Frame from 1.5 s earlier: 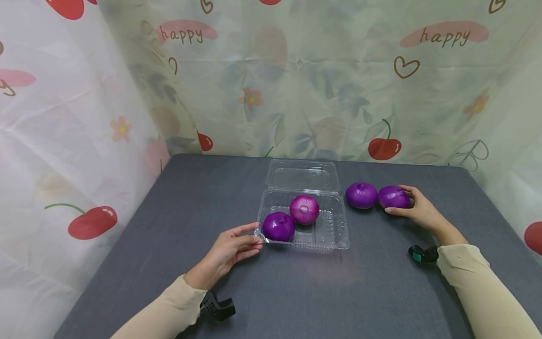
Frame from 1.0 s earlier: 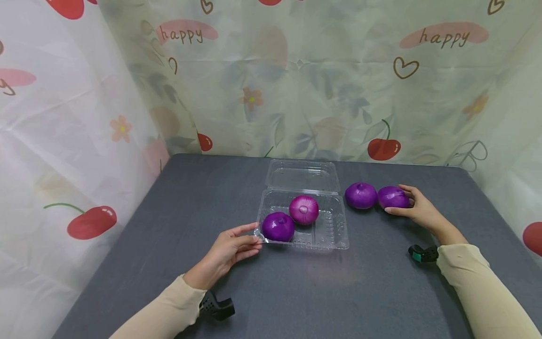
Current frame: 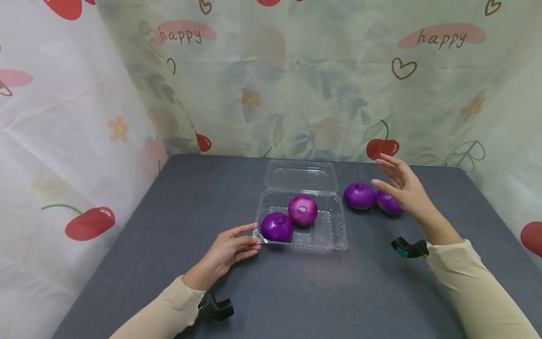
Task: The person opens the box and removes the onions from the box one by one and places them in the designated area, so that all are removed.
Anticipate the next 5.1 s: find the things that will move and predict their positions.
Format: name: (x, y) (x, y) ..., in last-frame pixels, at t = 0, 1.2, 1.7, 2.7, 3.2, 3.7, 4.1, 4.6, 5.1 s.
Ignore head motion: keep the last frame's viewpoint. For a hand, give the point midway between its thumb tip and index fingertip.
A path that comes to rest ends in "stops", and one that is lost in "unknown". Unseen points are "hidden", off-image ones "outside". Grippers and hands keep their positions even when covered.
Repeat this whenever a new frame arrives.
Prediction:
magenta onion: (302, 210) (303, 210) (303, 213) (319, 199) (344, 195) (367, 193) (374, 197) (374, 206) (367, 215)
right hand: (373, 168) (299, 204) (297, 213) (314, 197) (336, 192) (360, 191) (364, 194) (363, 202) (359, 213)

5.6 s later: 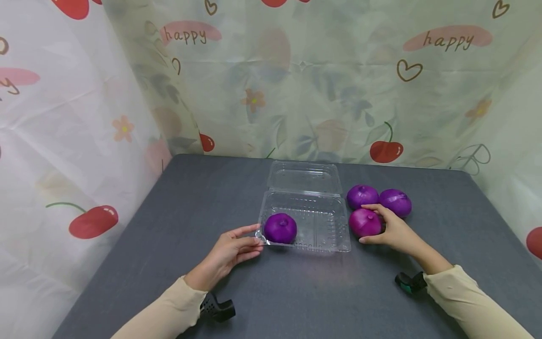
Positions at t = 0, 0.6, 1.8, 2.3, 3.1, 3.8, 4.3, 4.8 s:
right hand: (357, 221) (358, 220) (356, 221) (359, 217) (344, 190) (286, 212) (277, 220) (277, 222)

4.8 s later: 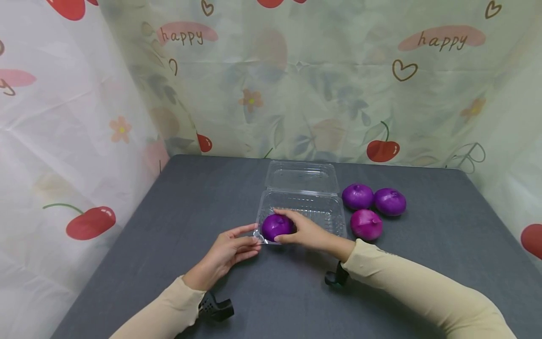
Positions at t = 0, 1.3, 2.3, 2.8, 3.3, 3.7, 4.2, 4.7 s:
dark purple onion: (278, 228) (281, 226) (345, 184) (388, 188) (402, 210) (404, 223) (402, 228) (400, 229)
right hand: (274, 221) (278, 220) (342, 182) (384, 184) (398, 204) (399, 216) (396, 221) (395, 222)

